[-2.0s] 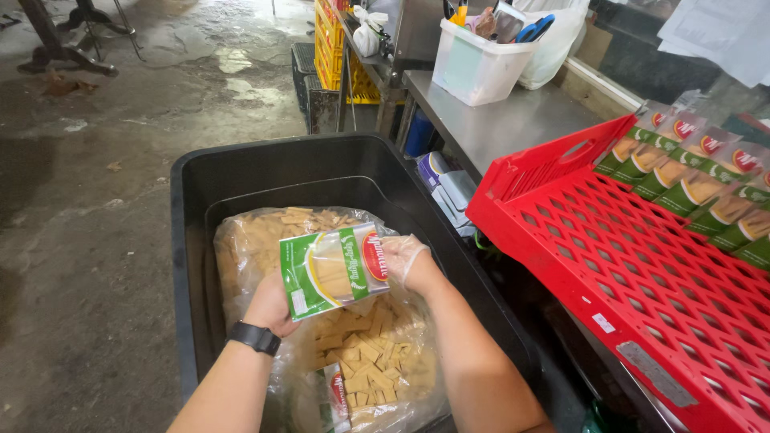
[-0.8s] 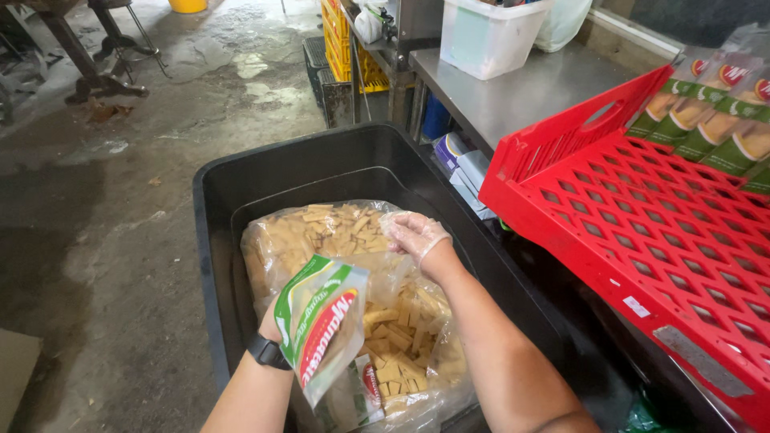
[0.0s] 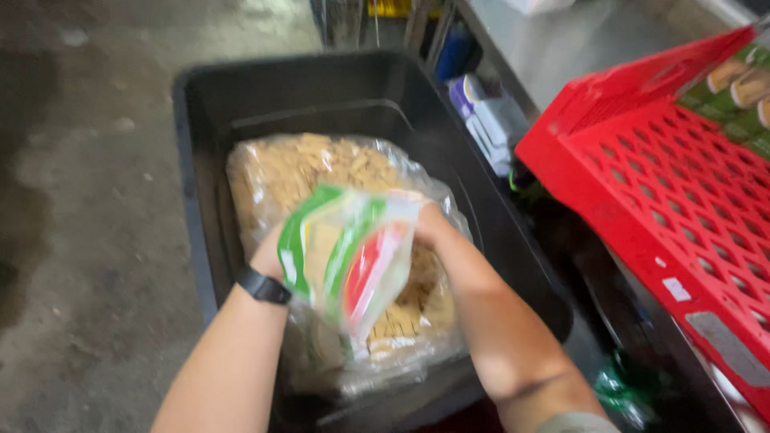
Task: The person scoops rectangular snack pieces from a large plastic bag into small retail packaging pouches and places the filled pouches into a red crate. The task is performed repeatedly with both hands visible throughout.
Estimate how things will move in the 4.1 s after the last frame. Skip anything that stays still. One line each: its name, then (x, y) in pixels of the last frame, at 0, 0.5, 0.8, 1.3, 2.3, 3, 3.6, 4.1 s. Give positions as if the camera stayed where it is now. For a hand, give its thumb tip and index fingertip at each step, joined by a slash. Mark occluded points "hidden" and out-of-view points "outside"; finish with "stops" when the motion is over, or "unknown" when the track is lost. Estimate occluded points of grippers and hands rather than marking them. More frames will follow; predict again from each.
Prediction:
green and clear snack pouch: (346, 259) (306, 160) (304, 160) (308, 163) (295, 156) (337, 201) (344, 212) (351, 215)
small bunch of rectangular snack pieces: hidden hidden hidden hidden (374, 251) (405, 174) (400, 189) (391, 195)
left hand: (319, 198)/(346, 196) (269, 169)/(293, 156) (260, 172)/(283, 157) (261, 172)/(288, 164) (250, 161)/(279, 147) (300, 186)/(322, 184) (310, 197)/(326, 190) (314, 198)/(329, 189)
right hand: (382, 216)/(377, 206) (383, 292)/(383, 289) (394, 310)/(391, 305) (393, 283)/(387, 268) (379, 251)/(378, 251) (413, 184)/(405, 174) (398, 197)/(392, 181) (412, 195)/(399, 176)

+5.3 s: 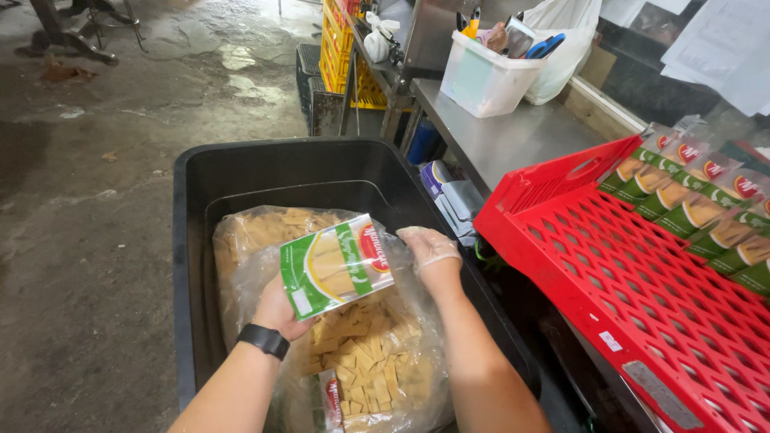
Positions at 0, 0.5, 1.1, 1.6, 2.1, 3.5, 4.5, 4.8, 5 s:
green and clear snack pouch: (337, 266) (341, 278) (376, 253) (688, 221) (676, 260) outside hidden hidden hidden
left hand: (300, 257)/(324, 254) (298, 258)/(332, 257) (346, 286)/(340, 262) (353, 295)/(330, 263) (343, 303)/(320, 270) (332, 319)/(306, 285) (334, 378)/(336, 375) (349, 366)/(350, 364) (352, 377)/(352, 373)
right hand: (410, 234)/(402, 233) (373, 253)/(365, 252) (392, 230)/(405, 231) (719, 221)/(697, 208) (731, 244)/(714, 232) outside (346, 360)/(346, 345) (366, 338)/(363, 323) (368, 345)/(362, 323)

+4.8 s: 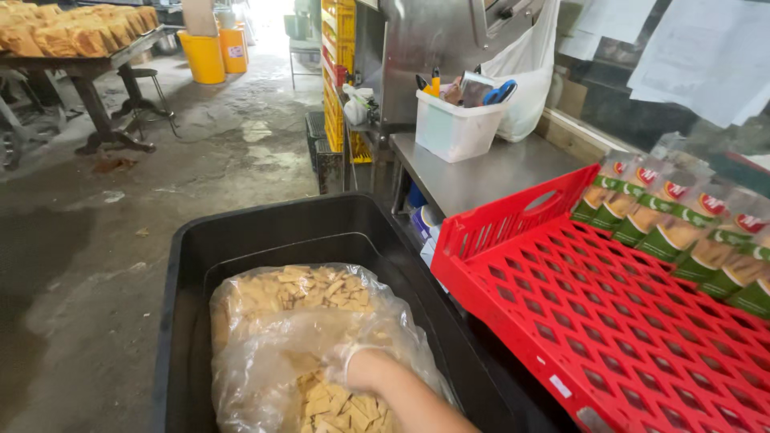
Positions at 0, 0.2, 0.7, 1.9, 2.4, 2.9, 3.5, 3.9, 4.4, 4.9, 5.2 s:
green and clear snack pouch: hidden hidden hidden (348, 387) (308, 375) (317, 316) (334, 332) (326, 336) (316, 331) (319, 349) (276, 319)
left hand: (335, 421)/(337, 418) (339, 432)/(340, 428) outside/(341, 431) (329, 363)/(321, 364) (324, 347)/(321, 353) (337, 349)/(333, 344) (297, 326)/(290, 333) (284, 334)/(285, 339) (279, 328)/(282, 329) (298, 370)/(315, 307) (278, 357)/(258, 284)
right hand: (333, 388)/(335, 373) (336, 395)/(335, 373) (341, 404)/(339, 379) (351, 332)/(353, 317) (325, 361)/(300, 342) (356, 316)/(347, 319) (361, 309)/(350, 311) (357, 332)/(343, 333) (360, 327)/(352, 331) (346, 339)/(345, 342) (347, 361)/(348, 363)

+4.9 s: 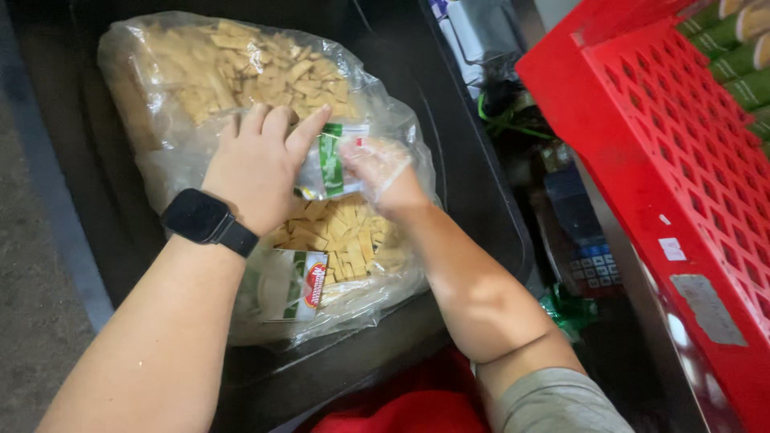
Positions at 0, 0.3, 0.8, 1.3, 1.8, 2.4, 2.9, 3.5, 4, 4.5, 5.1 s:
green and clear snack pouch: (315, 161) (256, 109) (277, 107) (282, 107) (288, 113) (286, 109) (289, 107) (282, 115) (284, 133) (304, 141) (348, 73)
handful of rectangular snack pieces: hidden hidden hidden hidden hidden hidden hidden (349, 199) (382, 143) (382, 144) (401, 114)
left hand: (290, 186)/(318, 101) (260, 166)/(219, 38) (288, 143)/(208, 24) (278, 160)/(218, 32) (284, 163)/(226, 37) (285, 161)/(218, 33) (289, 159)/(221, 30) (285, 164)/(225, 42) (282, 176)/(242, 56) (289, 182)/(280, 78) (297, 181)/(309, 121)
right hand: (349, 152)/(344, 156) (337, 177)/(336, 180) (339, 285)/(334, 280) (340, 298)/(335, 289) (355, 296)/(351, 283) (373, 288)/(369, 272) (373, 282)/(370, 263) (370, 227)/(361, 206) (395, 182)/(373, 140) (396, 189)/(372, 143) (401, 145)/(393, 109)

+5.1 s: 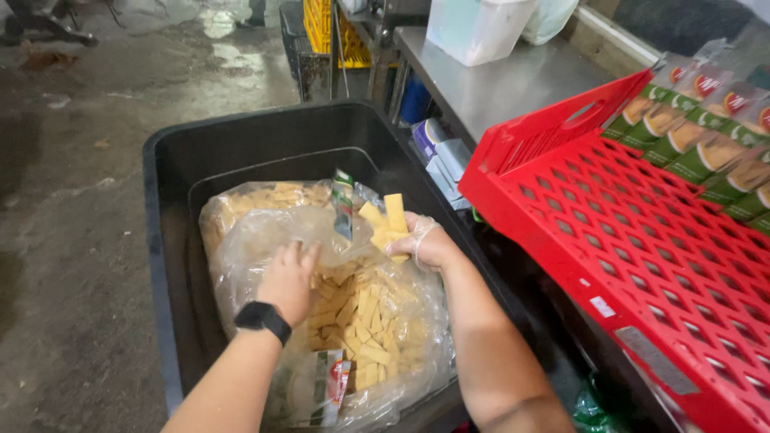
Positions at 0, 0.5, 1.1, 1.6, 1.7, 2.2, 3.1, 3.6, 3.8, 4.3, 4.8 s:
green and clear snack pouch: (343, 204) (355, 186) (363, 194) (316, 230) (292, 267) (302, 280) (287, 286) (292, 293) (280, 301) (290, 336) (309, 342)
handful of rectangular snack pieces: (387, 226) (424, 202) (414, 207) (389, 207) (383, 209) (324, 223) (317, 278) (324, 294) (331, 298) (332, 290) (327, 301)
left hand: (311, 289)/(317, 242) (359, 213)/(362, 189) (364, 198)/(356, 195) (278, 240)/(291, 238) (271, 254)/(272, 261) (303, 282)/(297, 288) (289, 284)/(293, 272) (290, 282)/(299, 269) (297, 288)/(308, 272) (308, 300)/(316, 275) (311, 303)/(316, 273)
right hand: (390, 249)/(382, 223) (415, 216)/(418, 193) (407, 227)/(412, 205) (386, 233)/(384, 204) (379, 237)/(378, 205) (320, 256)/(326, 221) (338, 293)/(318, 261) (345, 304)/(322, 277) (343, 309)/(327, 282) (342, 285)/(336, 274) (337, 296)/(328, 277)

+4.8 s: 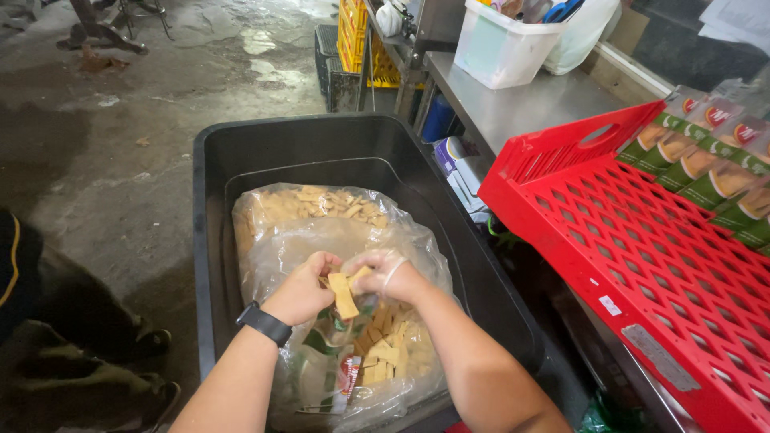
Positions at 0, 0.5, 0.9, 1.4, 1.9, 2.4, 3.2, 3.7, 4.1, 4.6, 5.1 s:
green and clear snack pouch: (327, 325) (329, 324) (324, 310) (327, 308) (344, 277) (345, 262) (349, 264) (345, 262) (346, 271) (349, 262) (341, 258)
handful of rectangular snack pieces: (345, 291) (342, 294) (348, 284) (343, 286) (343, 281) (343, 264) (345, 267) (343, 265) (343, 274) (346, 266) (338, 262)
left hand: (331, 290)/(337, 263) (332, 286)/(327, 257) (323, 282)/(319, 251) (327, 284)/(327, 252) (312, 249)/(292, 234) (321, 254)/(322, 242) (326, 257)/(323, 245) (322, 258)/(319, 238) (321, 259)/(320, 244) (333, 276)/(328, 245) (325, 263)/(321, 239)
right hand: (356, 287)/(348, 269) (349, 295)/(334, 272) (362, 284)/(353, 273) (353, 294)/(349, 288) (367, 272)/(363, 269) (372, 274)/(364, 249) (367, 287)/(366, 264) (371, 283)/(364, 267) (373, 288)/(367, 269) (376, 268)/(372, 241) (380, 257)/(375, 236)

